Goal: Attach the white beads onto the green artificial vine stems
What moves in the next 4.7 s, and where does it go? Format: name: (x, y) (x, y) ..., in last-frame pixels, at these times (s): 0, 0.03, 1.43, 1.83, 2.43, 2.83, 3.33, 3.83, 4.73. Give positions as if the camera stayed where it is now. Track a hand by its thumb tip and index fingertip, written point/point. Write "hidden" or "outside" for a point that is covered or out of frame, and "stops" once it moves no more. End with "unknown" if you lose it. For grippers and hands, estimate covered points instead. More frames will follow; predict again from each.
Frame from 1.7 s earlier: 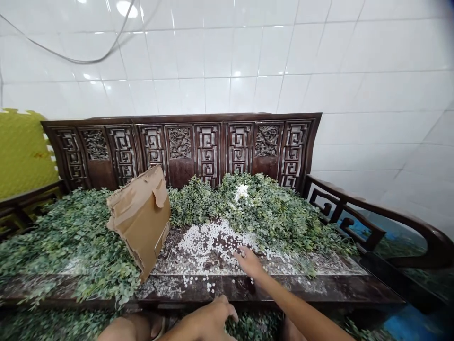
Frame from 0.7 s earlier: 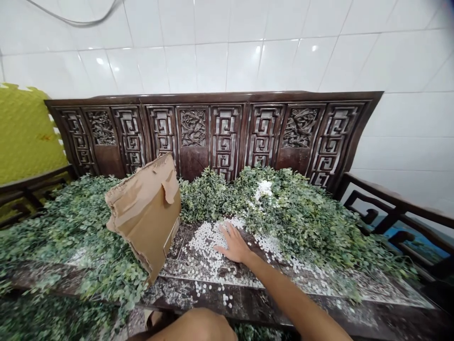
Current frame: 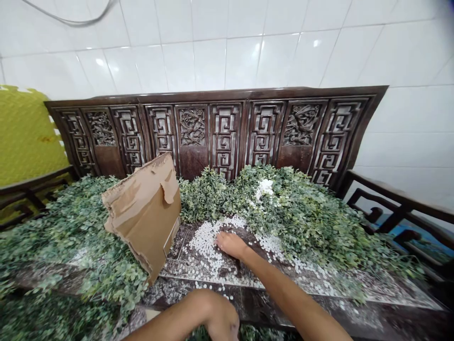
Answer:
green artificial vine sprig: hidden hidden (214, 244) (224, 234) (251, 233) (247, 233) stops
left hand: outside (225, 336)/(220, 335) (222, 230)/(220, 227) (232, 231)/(229, 229) (255, 228)/(254, 237) (248, 228)/(247, 229) (249, 233)/(244, 234) (249, 233)/(246, 236) (246, 235)/(248, 238)
right hand: (217, 243)/(219, 241) (218, 243)/(220, 240) (248, 233)/(248, 230) unknown

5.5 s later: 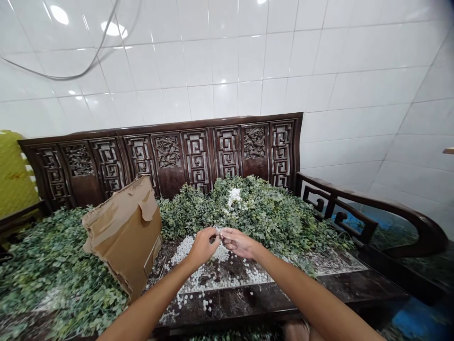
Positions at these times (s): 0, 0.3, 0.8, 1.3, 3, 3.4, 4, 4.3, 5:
green artificial vine sprig: (215, 235) (217, 235) (217, 235) (218, 236) (220, 233) (210, 232) (216, 254) (227, 250) (218, 266)
left hand: (218, 237)/(221, 243) (219, 237)/(221, 243) (219, 236)/(221, 244) (219, 237)/(221, 244) (221, 232)/(222, 237) (214, 227)/(212, 225) (226, 254)/(222, 258) (236, 251)/(233, 254) (224, 267)/(224, 280)

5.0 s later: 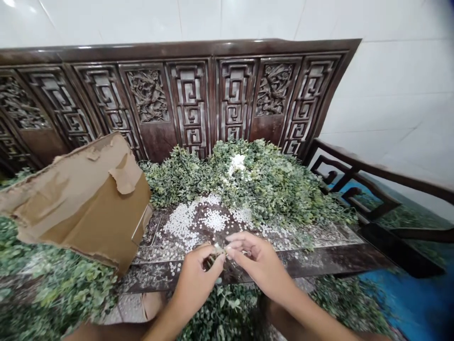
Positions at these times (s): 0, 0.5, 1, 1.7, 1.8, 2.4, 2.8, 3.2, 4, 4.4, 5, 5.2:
green artificial vine sprig: (215, 254) (206, 252) (208, 250) (214, 248) (214, 247) (214, 248) (214, 248) (215, 248) (214, 247) (211, 246) (207, 248) (205, 248)
left hand: (222, 255)/(222, 268) (211, 249)/(211, 264) (215, 249)/(214, 263) (221, 246)/(221, 260) (222, 245)/(222, 260) (222, 246)/(220, 261) (223, 246)/(221, 262) (223, 243)/(221, 260) (227, 243)/(219, 243) (225, 244)/(222, 242) (223, 245)/(223, 247) (222, 243)/(222, 250)
right hand: (229, 250)/(226, 246) (220, 247)/(210, 244) (221, 240)/(214, 242) (225, 238)/(224, 247) (225, 238)/(225, 246) (228, 241)/(226, 250) (230, 243)/(225, 251) (228, 242)/(225, 250) (242, 253)/(240, 236) (241, 231)/(242, 233) (229, 234)/(230, 243) (228, 237)/(225, 239)

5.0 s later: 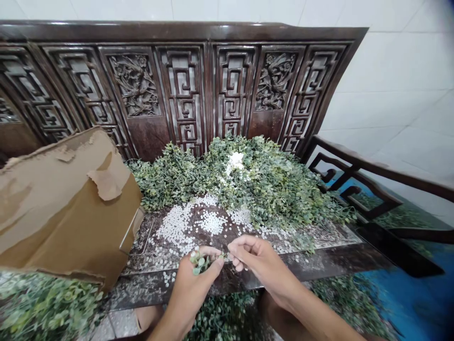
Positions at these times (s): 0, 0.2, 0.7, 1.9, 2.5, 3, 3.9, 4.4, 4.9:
left hand: (222, 257)/(221, 259) (221, 256)/(221, 263) (223, 258)/(222, 261) (216, 260)/(218, 270) stops
right hand: (229, 246)/(230, 255) (228, 250)/(224, 251) (227, 250)/(226, 256) (224, 257)/(214, 254) (227, 259)/(216, 261) (229, 259)/(219, 265) (228, 259)/(216, 261) (228, 260)/(216, 261) (225, 259)/(215, 264)

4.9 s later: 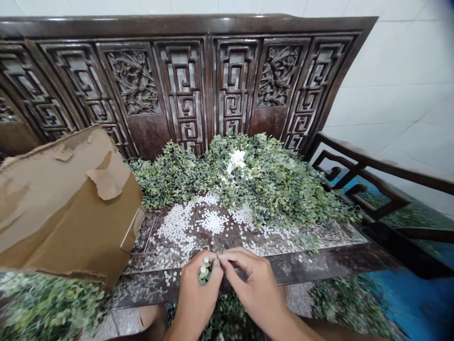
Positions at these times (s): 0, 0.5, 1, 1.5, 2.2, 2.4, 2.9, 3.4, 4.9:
green artificial vine sprig: (206, 269) (235, 320) hidden hidden hidden hidden hidden hidden hidden
green artificial vine sprig: hidden hidden (247, 202) (245, 198) (243, 201) (242, 202) (209, 239) (201, 244) (211, 253)
left hand: (217, 261)/(220, 272) (245, 338)/(243, 317) (235, 326)/(237, 311) (223, 326)/(229, 312) (220, 291)/(222, 284) (220, 276)/(219, 265) (213, 246)/(208, 227) (194, 240)/(197, 232) (208, 241)/(209, 244)
right hand: (227, 260)/(216, 265) (261, 222)/(257, 217) (255, 205)/(252, 204) (254, 197)/(249, 192) (257, 192)/(258, 197) (254, 193)/(257, 199) (213, 242)/(215, 248) (227, 238)/(211, 223) (217, 231)/(216, 233)

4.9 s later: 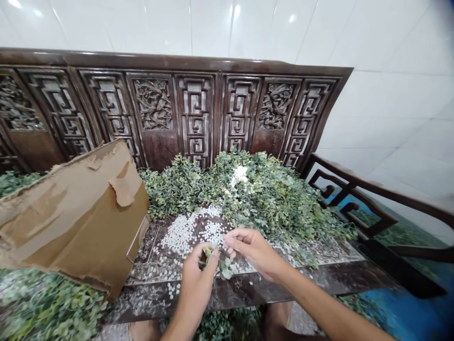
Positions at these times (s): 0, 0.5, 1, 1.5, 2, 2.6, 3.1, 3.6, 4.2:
green artificial vine sprig: (220, 261) (227, 260) (231, 264) (231, 270) (233, 269) (234, 271) (234, 273) stops
small white bead: (225, 238) (234, 241) (232, 250) (234, 254) (236, 255) (239, 254) (239, 255) (238, 257) (235, 255)
left hand: (217, 249)/(217, 252) (227, 247)/(226, 249) (228, 249)/(228, 255) (230, 254)/(231, 259) (231, 254)/(232, 261) (236, 254)/(235, 264) stops
right hand: (227, 240)/(225, 242) (233, 239)/(238, 239) (235, 251)/(234, 252) (238, 255)/(237, 258) (240, 253)/(238, 257) (242, 252)/(240, 256) (241, 252)/(239, 256) (240, 254)/(239, 260) (238, 253)/(236, 259)

